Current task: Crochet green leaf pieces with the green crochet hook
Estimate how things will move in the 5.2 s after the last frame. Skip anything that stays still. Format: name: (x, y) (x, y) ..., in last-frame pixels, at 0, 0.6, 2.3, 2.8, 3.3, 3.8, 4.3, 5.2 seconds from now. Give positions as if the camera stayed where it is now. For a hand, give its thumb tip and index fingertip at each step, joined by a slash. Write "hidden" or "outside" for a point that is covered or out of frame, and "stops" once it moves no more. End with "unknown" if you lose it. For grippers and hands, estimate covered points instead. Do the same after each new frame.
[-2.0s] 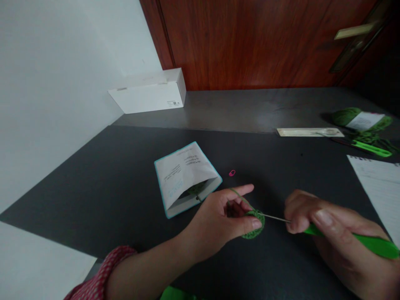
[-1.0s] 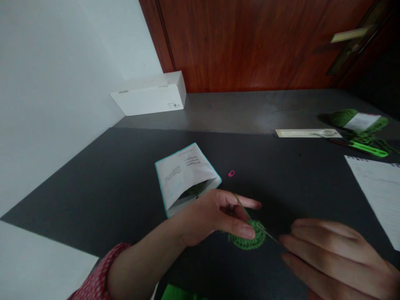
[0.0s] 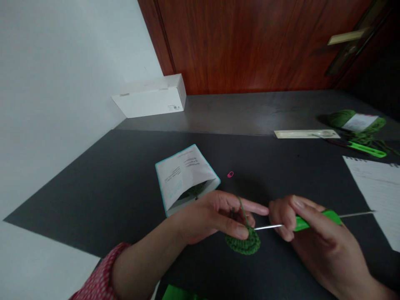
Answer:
green-handled crochet hook: (306, 223) (313, 226) (299, 286) (302, 287) (298, 281) (313, 230) (297, 280) (343, 251)
green crocheted leaf piece: (244, 240) (242, 239) (241, 264) (243, 269) (242, 262) (245, 240) (241, 255) (245, 239)
left hand: (254, 242)/(268, 214) (254, 243)/(273, 215) (246, 270)/(290, 258) (245, 277)/(287, 275) (247, 269)/(288, 261) (255, 243)/(266, 211) (245, 261)/(289, 249) (257, 242)/(270, 212)
right hand: (293, 200)/(294, 237) (299, 205)/(295, 238) outside outside outside (305, 208)/(294, 242) outside (323, 232)/(299, 254)

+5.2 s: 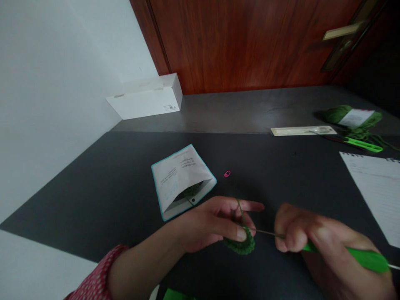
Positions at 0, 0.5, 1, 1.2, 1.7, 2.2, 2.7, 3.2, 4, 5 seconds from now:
green-handled crochet hook: (338, 253) (290, 274) (296, 283) (296, 274) (299, 216) (277, 256) (349, 256) (299, 224) (311, 270) (301, 263)
green crocheted leaf piece: (241, 241) (236, 255) (237, 260) (238, 265) (246, 224) (245, 230) (242, 251) (243, 224) (238, 206) (243, 232)
left hand: (252, 244)/(266, 212) (241, 261)/(281, 244) (247, 270)/(286, 248) (251, 275)/(291, 255) (256, 225)/(257, 192) (261, 227)/(254, 212) (253, 256)/(259, 237) (257, 226)/(241, 217) (247, 213)/(240, 194) (255, 235)/(249, 191)
right hand: (318, 234)/(294, 256) outside outside outside (290, 193)/(282, 223) (254, 244)/(253, 241) (327, 244)/(303, 262) (280, 207)/(266, 224) (276, 245)/(263, 247) (283, 291)/(262, 257)

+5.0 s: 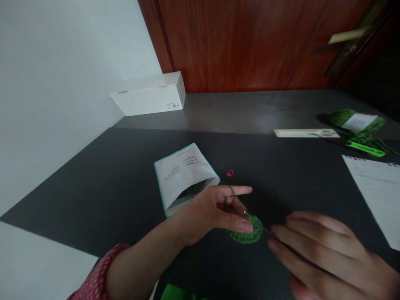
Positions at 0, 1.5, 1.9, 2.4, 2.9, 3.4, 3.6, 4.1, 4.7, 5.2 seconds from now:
green-handled crochet hook: (306, 262) (306, 214) (391, 281) (304, 276) (393, 286) (313, 224) (325, 257) (290, 240) (356, 243) (299, 214)
green crocheted leaf piece: (248, 230) (249, 230) (247, 258) (245, 265) (245, 271) (253, 227) (252, 220) (252, 237) (246, 244) (251, 217)
left hand: (260, 233)/(253, 190) (256, 225)/(264, 194) (263, 264)/(289, 234) (260, 269)/(291, 240) (262, 279)/(300, 259) (262, 223)/(261, 194) (259, 215)/(252, 209) (262, 238)/(254, 231) (253, 240)/(274, 220) (262, 221)/(254, 210)
right hand: (289, 289)/(266, 255) (297, 195)/(289, 222) (359, 284)/(323, 292) outside (359, 289)/outside (305, 203)/(288, 231) (285, 230)/(277, 248) (339, 280)/(301, 269) (335, 216)/(316, 249) (288, 196)/(274, 216)

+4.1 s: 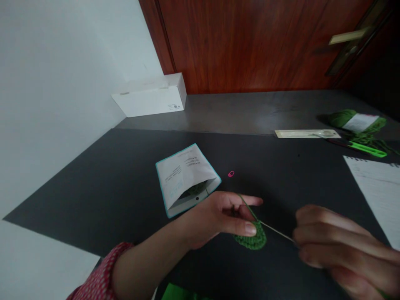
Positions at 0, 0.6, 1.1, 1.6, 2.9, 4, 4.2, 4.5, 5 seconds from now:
green-handled crochet hook: (291, 239) (355, 242) (299, 213) (325, 224) (317, 269) (376, 280) (301, 270) (304, 275) (302, 276)
green crocheted leaf piece: (252, 237) (247, 243) (252, 217) (252, 219) (248, 229) (242, 256) (243, 261) (244, 264) (245, 266)
left hand: (263, 237)/(255, 231) (253, 239)/(275, 220) (263, 221)/(255, 210) (263, 225)/(255, 212) (259, 237)/(257, 210) (251, 266)/(280, 242) (250, 270)/(286, 250) (253, 277)/(291, 259) (251, 275)/(291, 268)
right hand: (339, 279)/(302, 268) (335, 216)/(316, 248) (288, 196)/(275, 215) (308, 204)/(291, 225) outside/(276, 267) (349, 291)/(312, 291) outside outside outside

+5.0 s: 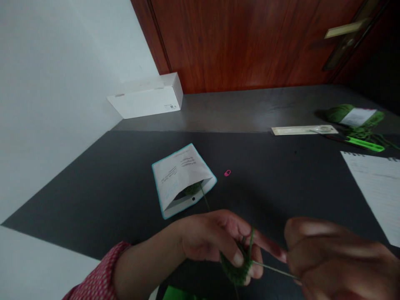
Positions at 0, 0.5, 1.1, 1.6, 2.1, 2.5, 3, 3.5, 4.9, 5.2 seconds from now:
green-handled crochet hook: (290, 276) (363, 274) (356, 266) (307, 228) (289, 268) (284, 243) (309, 222) (293, 220) (299, 259) (341, 257)
green crocheted leaf piece: (237, 266) (237, 271) (235, 264) (238, 247) (237, 211) (244, 233) (241, 242) (244, 216) (243, 223) (244, 237)
left hand: (241, 275)/(283, 267) (244, 280)/(286, 271) (241, 272)/(280, 263) (248, 251)/(269, 231) (252, 215)/(246, 214) (256, 235)/(255, 218) (246, 242)/(270, 216) (254, 216)/(250, 190) (254, 226)/(251, 193) (253, 237)/(262, 204)
right hand: outside (341, 280)/outside (331, 261)/(306, 291) (297, 206)/(289, 244) (259, 235)/(253, 239) (312, 288)/(283, 262) (306, 200)/(296, 231) (277, 201)/(264, 217) (284, 288)/(268, 250) (327, 245)/(294, 253)

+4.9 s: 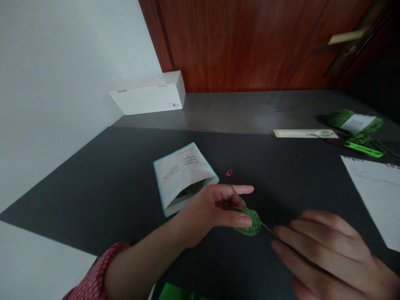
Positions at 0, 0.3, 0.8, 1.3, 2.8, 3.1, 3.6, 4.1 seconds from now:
green-handled crochet hook: (306, 259) (352, 258) (318, 225) (301, 271) (285, 235) (337, 231) (355, 243) (311, 219)
green crocheted leaf piece: (249, 223) (250, 236) (247, 243) (244, 259) (250, 229) (248, 241) (243, 237) (242, 236)
left hand: (260, 226)/(256, 193) (259, 237)/(267, 204) (256, 245)/(272, 216) (258, 270)/(289, 252) (260, 229)/(254, 188) (256, 241)/(269, 207) (248, 237)/(271, 206) (248, 237)/(272, 205)
right hand: (291, 289)/(274, 250) (337, 245)/(302, 254) (310, 208)/(296, 238) outside (329, 282)/(296, 260) (324, 212)/(310, 241) (335, 226)/(310, 250) (305, 195)/(302, 227)

